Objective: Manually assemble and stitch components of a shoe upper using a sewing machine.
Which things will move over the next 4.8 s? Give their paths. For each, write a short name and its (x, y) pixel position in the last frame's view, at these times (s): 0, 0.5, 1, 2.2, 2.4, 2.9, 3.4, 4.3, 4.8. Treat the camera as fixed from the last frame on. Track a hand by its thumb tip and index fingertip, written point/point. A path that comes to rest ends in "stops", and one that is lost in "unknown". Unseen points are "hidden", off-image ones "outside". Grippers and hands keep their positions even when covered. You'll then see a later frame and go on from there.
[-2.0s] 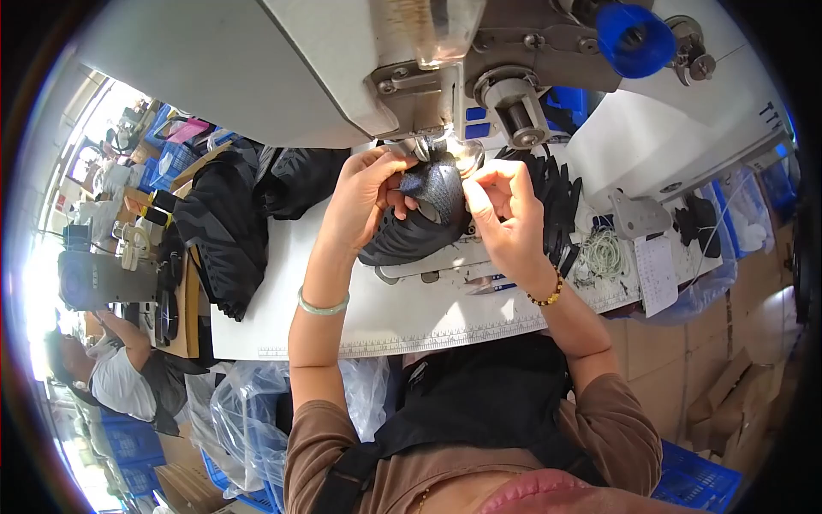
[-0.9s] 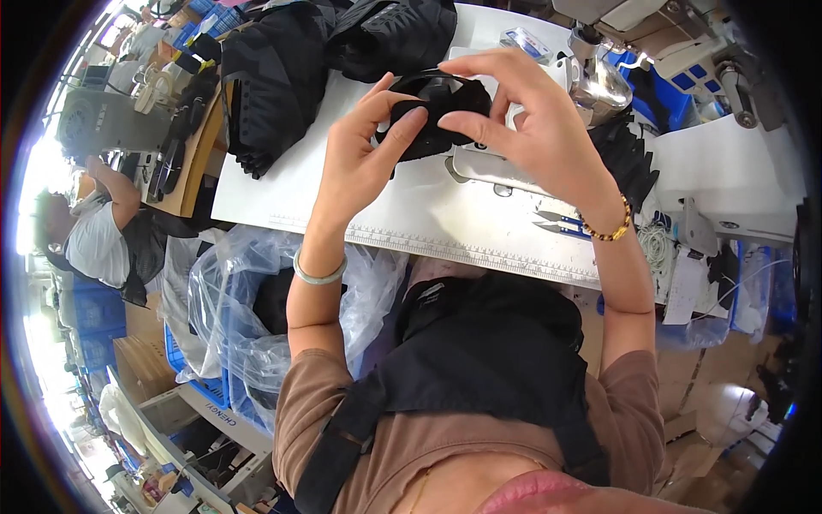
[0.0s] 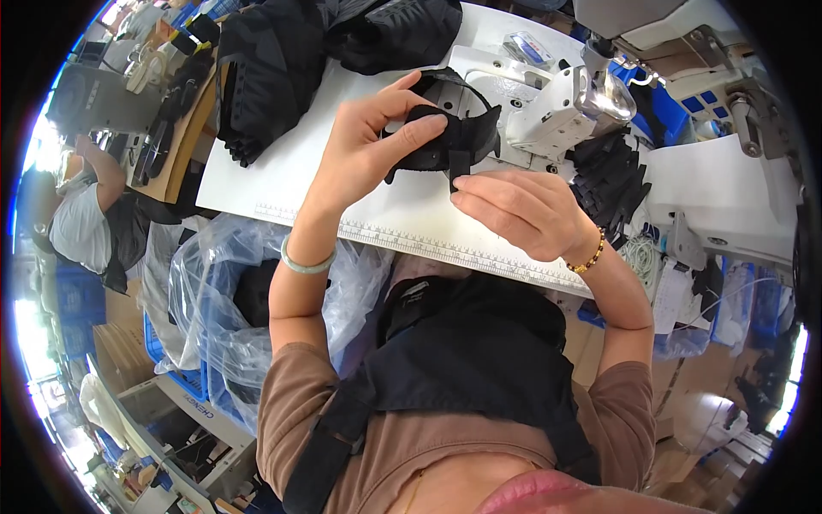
left hand: (438, 125)/(436, 123) (442, 142)/(438, 140) (446, 171)/(439, 162) (443, 144)/(443, 137) (441, 154)/(438, 140) (432, 154)/(431, 165) (461, 175)/(450, 181) (453, 133)/(445, 155) (441, 132)/(440, 154)
right hand: (485, 218)/(465, 196) (490, 223)/(474, 205) (488, 192)/(476, 172) (492, 200)/(470, 180) (488, 143)/(486, 108) (470, 129)/(467, 133) (477, 177)/(472, 171) (495, 168)/(504, 144) (496, 194)/(483, 185)

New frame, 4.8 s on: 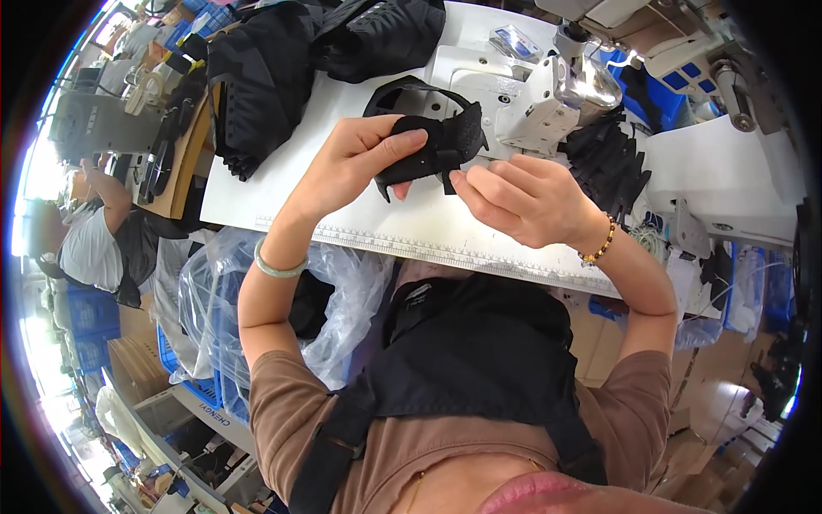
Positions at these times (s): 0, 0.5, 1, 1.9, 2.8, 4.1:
black shoe upper: (430, 135) (410, 137) (398, 127) (237, 130) (254, 83) (254, 83)
black shoe upper: (380, 39) (380, 39) (380, 39) (380, 39) (387, 26) (525, 115)
left hand: (419, 136)/(423, 158) (406, 153)/(415, 160) (406, 169)/(394, 156) (195, 158)/(200, 153) (398, 33)/(367, 23) (511, 42)/(505, 62)
right hand: (481, 194)/(466, 186) (450, 144)/(450, 124) (440, 122)/(437, 123) (275, 218)/(273, 212) (433, 211)/(410, 196) (560, 134)/(544, 149)

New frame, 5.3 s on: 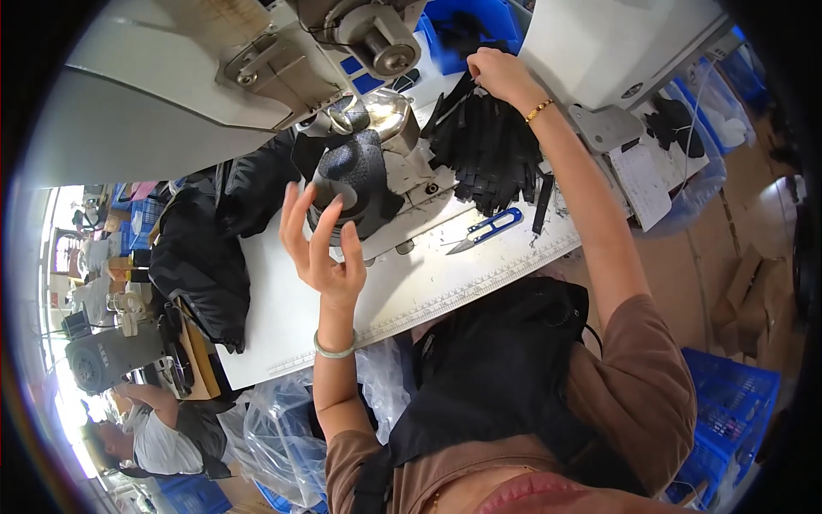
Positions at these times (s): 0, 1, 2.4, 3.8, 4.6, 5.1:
short black webbing strip: (470, 67) (466, 212) (428, 212) (364, 164) (368, 153) (368, 153)
left hand: (344, 218)/(341, 203) (430, 205)/(441, 185) (412, 215)/(417, 205) (331, 168)/(343, 166) (354, 159)/(353, 177) (353, 161)/(355, 177)
right hand: (480, 73)/(476, 74) (474, 207)/(471, 207) (444, 218)/(437, 184) (400, 181)/(407, 161) (410, 183)/(383, 146) (410, 185)/(382, 148)

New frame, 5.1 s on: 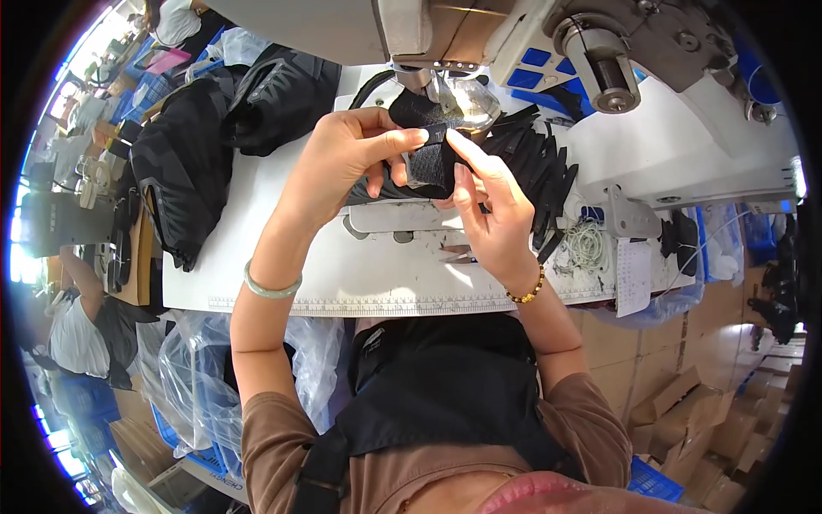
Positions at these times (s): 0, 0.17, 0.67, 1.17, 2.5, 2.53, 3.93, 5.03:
black shoe upper: (417, 152) (416, 154) (418, 157) (403, 158) (399, 168) (399, 168) (290, 210) (284, 225)
short black webbing strip: (435, 134) (434, 136) (434, 133) (432, 112) (434, 117) (434, 117) (296, 197) hidden
left hand: (419, 134)/(409, 149) (422, 135)/(409, 150) (418, 131)/(401, 146) (413, 101)/(414, 110) (408, 104)/(409, 111) (409, 103)/(409, 111) (304, 221)/(317, 207) (227, 232)/(239, 208)
right hand: (454, 184)/(454, 137) (452, 188)/(452, 140) (455, 179)/(449, 146) (448, 162)/(450, 119) (454, 165)/(477, 162) (452, 167)/(476, 163) (314, 204)/(306, 185) (319, 312)/(294, 306)

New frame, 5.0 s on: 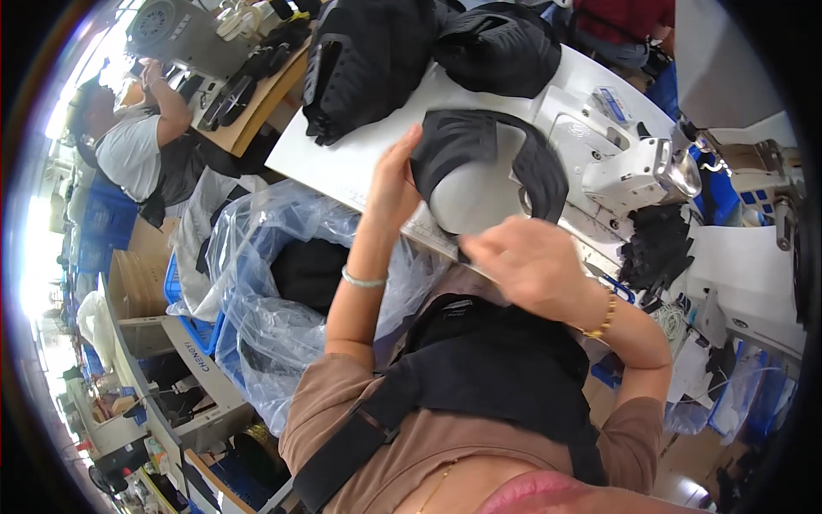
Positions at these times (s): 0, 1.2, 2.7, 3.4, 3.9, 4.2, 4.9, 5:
black shoe upper: (488, 161) (369, 65) (373, 56) stops
black shoe upper: (498, 49) (498, 49) (524, 52) (593, 155) (643, 177) (633, 179) stops
short black webbing strip: hidden hidden hidden hidden hidden hidden (698, 181) (672, 204)
left hand: (416, 132)/(436, 119) (319, 28)/(311, 26) (510, 25)/(496, 26) (607, 160)/(593, 168) (645, 123)/(638, 130) (621, 159)/(620, 145) (591, 234)/(601, 232) (602, 268)/(610, 259)
right hand: (489, 256)/(474, 237) (351, 174)/(349, 165) (528, 223)/(523, 203) (602, 204)/(585, 214) (656, 190)/(638, 191) (663, 203)/(648, 200) (692, 198)/(692, 199) (678, 221)/(679, 219)

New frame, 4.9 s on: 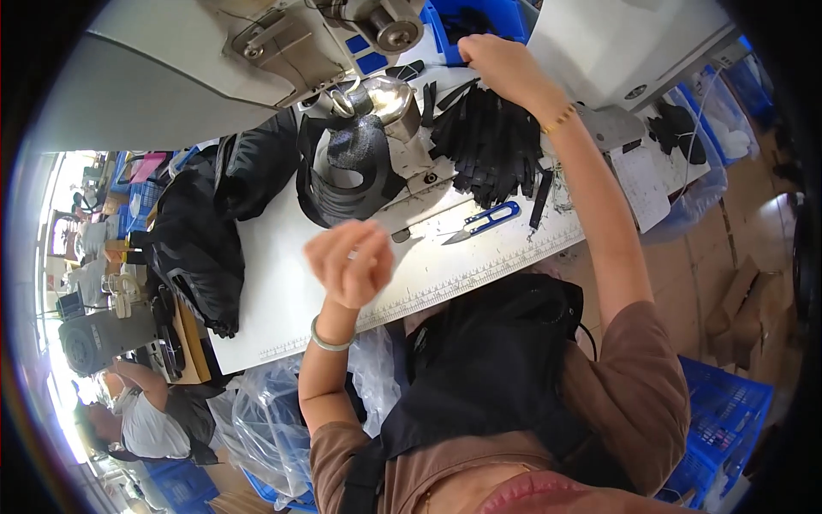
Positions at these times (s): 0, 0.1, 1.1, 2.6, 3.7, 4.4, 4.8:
short black webbing strip: (460, 45) (450, 98) (436, 205) (440, 224) (335, 202) (361, 136) (362, 128)
left hand: (383, 231)/(379, 227) (434, 231)/(430, 218) (427, 222)/(424, 206) (424, 229)/(430, 221) (327, 203)/(333, 197) (337, 139)/(346, 141) (347, 134)/(345, 140)
right hand: (474, 63)/(473, 64) (471, 102)/(471, 98) (452, 211)/(450, 208) (452, 215)/(439, 184) (417, 157)/(439, 150) (387, 155)/(378, 125) (389, 154)/(376, 128)

